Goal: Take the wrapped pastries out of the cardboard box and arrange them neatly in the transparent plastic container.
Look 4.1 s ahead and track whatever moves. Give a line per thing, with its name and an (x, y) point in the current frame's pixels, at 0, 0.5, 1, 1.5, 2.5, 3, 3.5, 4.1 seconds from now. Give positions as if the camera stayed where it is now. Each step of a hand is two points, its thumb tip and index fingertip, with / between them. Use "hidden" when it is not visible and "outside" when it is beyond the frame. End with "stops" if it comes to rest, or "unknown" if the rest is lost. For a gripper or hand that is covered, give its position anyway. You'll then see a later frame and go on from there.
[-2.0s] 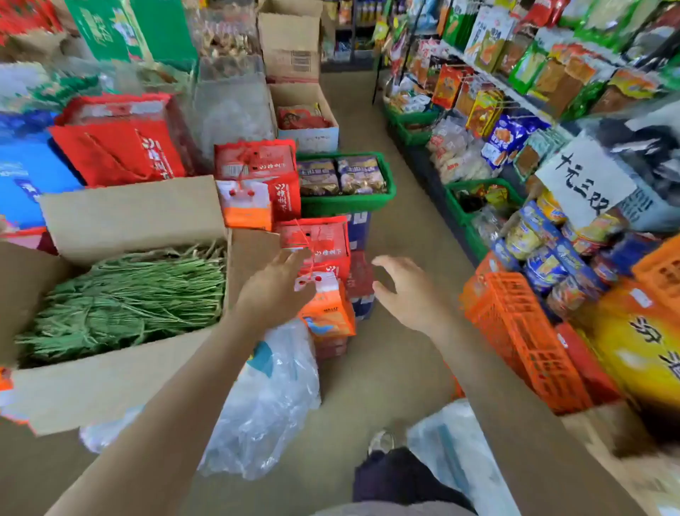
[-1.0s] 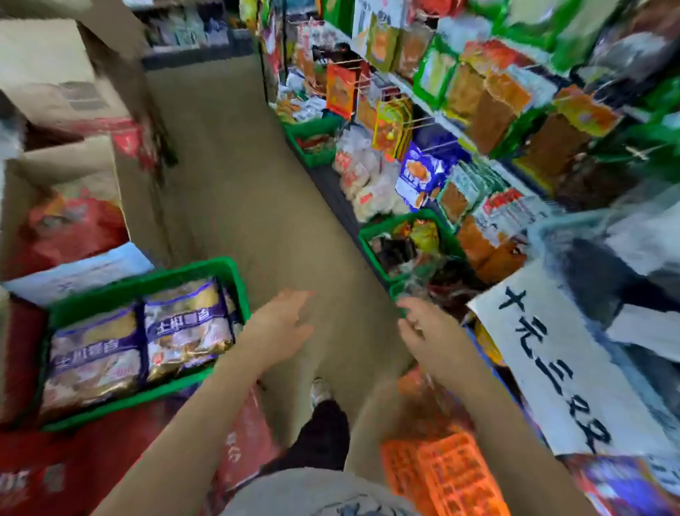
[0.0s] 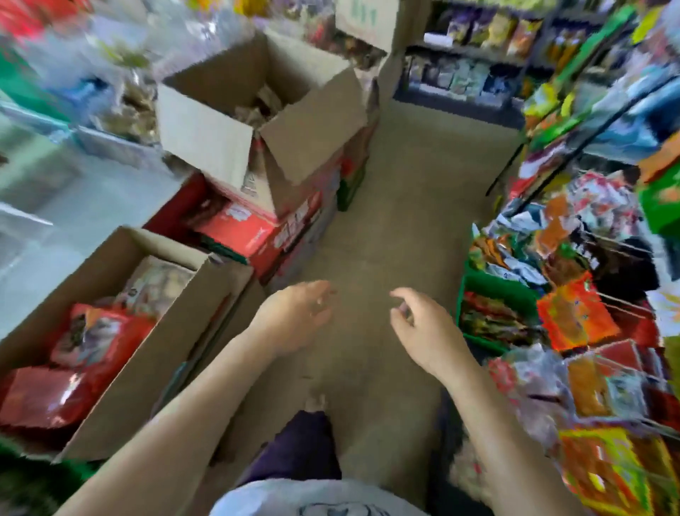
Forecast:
wrapped pastry with green label: hidden hidden hidden (228, 104) (2, 242) outside (11, 343) (23, 346)
left hand: (329, 309)/(329, 295) (236, 116)/(221, 109) (216, 97)/(182, 81) (215, 94)/(184, 79) outside outside outside outside
right hand: (392, 307)/(388, 291) (306, 117)/(297, 117) (245, 94)/(234, 95) (227, 76)/(230, 88) outside outside outside outside

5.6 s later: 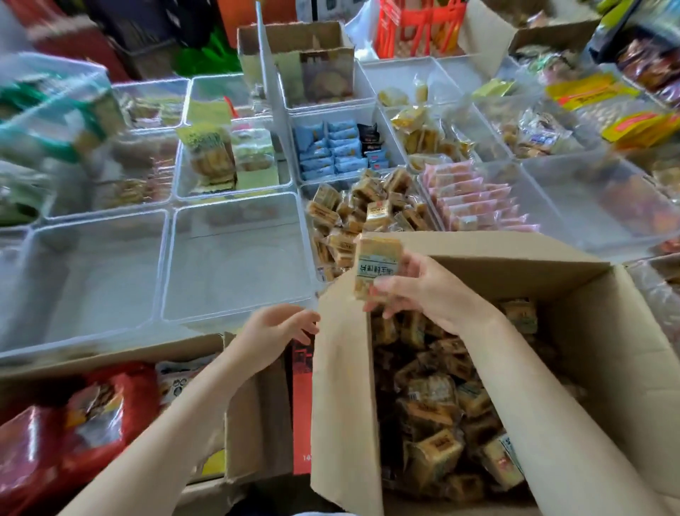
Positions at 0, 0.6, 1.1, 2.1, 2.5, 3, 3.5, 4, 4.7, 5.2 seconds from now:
wrapped pastry with green label: (377, 267) (53, 297) (64, 337) (73, 333) stops
wrapped pastry with green label: hidden hidden hidden hidden (395, 323) (377, 325) (251, 276) (48, 302) (81, 328) (90, 310)
left hand: (314, 310)/(320, 319) (5, 340)/(2, 323) (14, 349)/(4, 330) (330, 369)/(338, 316) (382, 371)/(386, 320) (384, 371)/(388, 320) (200, 320)/(213, 305) (2, 380)/(16, 351) (20, 387)/(12, 348) (147, 361)/(162, 357)
right hand: (374, 281)/(366, 267) (57, 307)/(65, 295) (65, 331)/(71, 329) (368, 286)/(366, 287) (391, 336)/(383, 314) (377, 332)/(384, 309) (254, 260)/(242, 263) (32, 314)/(31, 299) (58, 340)/(68, 310) (156, 310)/(158, 315)

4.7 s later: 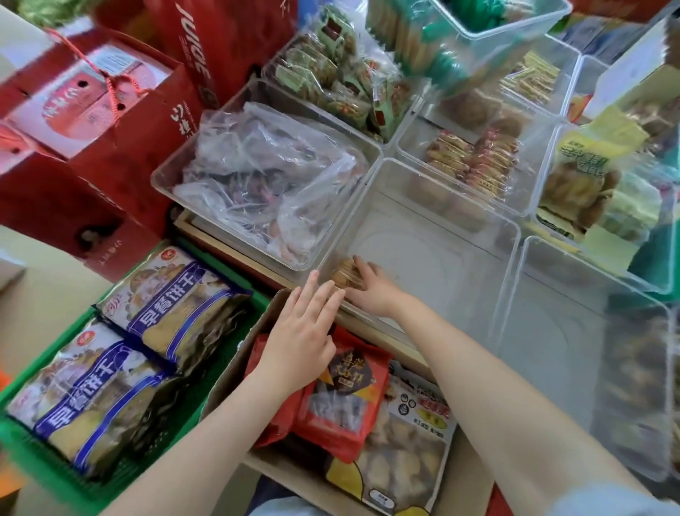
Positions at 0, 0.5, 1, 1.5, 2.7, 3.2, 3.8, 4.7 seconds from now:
wrapped pastry with green label: (347, 275) (361, 266) stops
wrapped pastry with green label: hidden hidden hidden outside (393, 271) (363, 251) stops
left hand: (324, 336)/(335, 290) (535, 483)/(521, 464) outside outside (353, 292)/(340, 255) (352, 288)/(341, 246) (352, 286)/(341, 250) (359, 287)/(345, 256)
right hand: (346, 289)/(357, 256) (638, 478)/(603, 460) outside outside (400, 287)/(399, 272) (357, 268)/(368, 258) (361, 266)/(362, 249) (405, 302)/(394, 296)

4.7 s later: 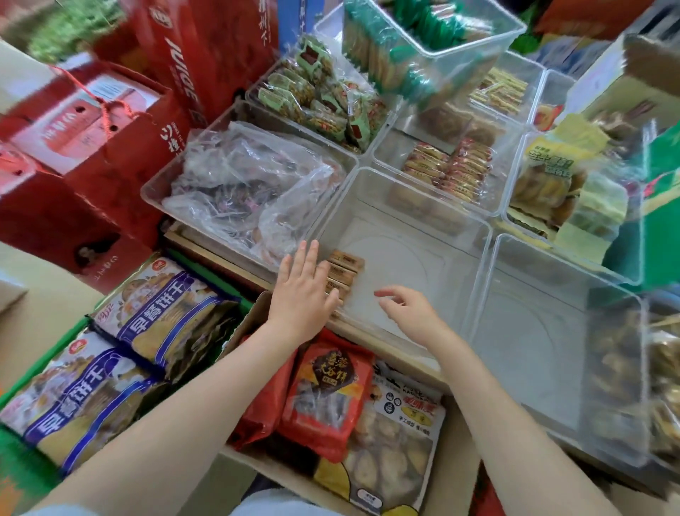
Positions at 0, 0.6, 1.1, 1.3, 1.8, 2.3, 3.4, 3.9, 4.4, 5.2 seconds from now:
wrapped pastry with green label: hidden hidden outside outside outside (445, 320) (342, 251) (350, 249) stops
left hand: (336, 285)/(323, 257) outside outside outside outside (351, 305)/(317, 249) (345, 295)/(306, 243) (411, 349)/(397, 314) outside outside
right hand: (381, 299)/(371, 294) outside outside outside outside (445, 342)/(455, 323) (348, 256)/(349, 244) (478, 355)/(464, 355) outside outside

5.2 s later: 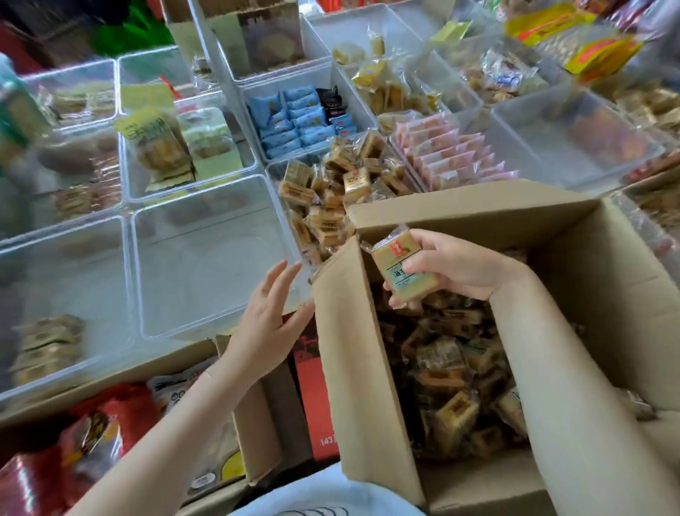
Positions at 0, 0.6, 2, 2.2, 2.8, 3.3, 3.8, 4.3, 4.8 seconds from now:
wrapped pastry with green label: (404, 266) (61, 317) (53, 312) stops
wrapped pastry with green label: hidden hidden hidden hidden (430, 341) (413, 330) (195, 334) (30, 333) (40, 283)
left hand: (314, 299)/(302, 259) outside (25, 372)/(42, 359) (190, 373)/(200, 352) (395, 375)/(398, 330) (394, 369)/(393, 322) (154, 321)/(164, 329) outside outside
right hand: (397, 266)/(385, 259) (48, 310)/(59, 320) (86, 344)/(90, 352) (197, 326)/(197, 334) (440, 356)/(425, 331) (417, 320)/(420, 311) (228, 280)/(236, 316) (39, 330)/(53, 316) (43, 287)/(50, 274)

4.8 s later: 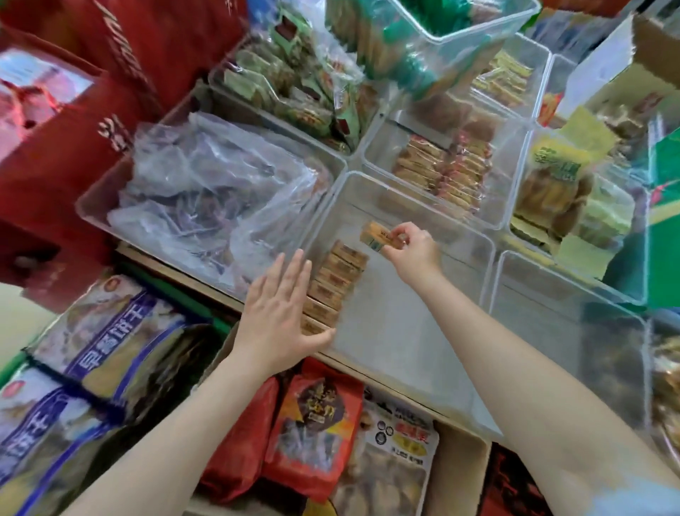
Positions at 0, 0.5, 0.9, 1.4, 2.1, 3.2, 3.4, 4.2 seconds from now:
wrapped pastry with green label: (380, 237) (347, 238) (353, 240) stops
wrapped pastry with green label: hidden hidden hidden hidden outside (487, 430) (408, 316) (354, 227)
left hand: (335, 324)/(303, 256) (342, 335)/(302, 262) (342, 327)/(310, 269) outside outside (492, 452)/(493, 401) (363, 314)/(342, 268) (333, 308)/(327, 263)
right hand: (384, 246)/(391, 235) (358, 246)/(358, 239) (393, 290)/(389, 287) outside outside (493, 454)/(491, 428) (422, 332)/(427, 320) (356, 244)/(365, 220)

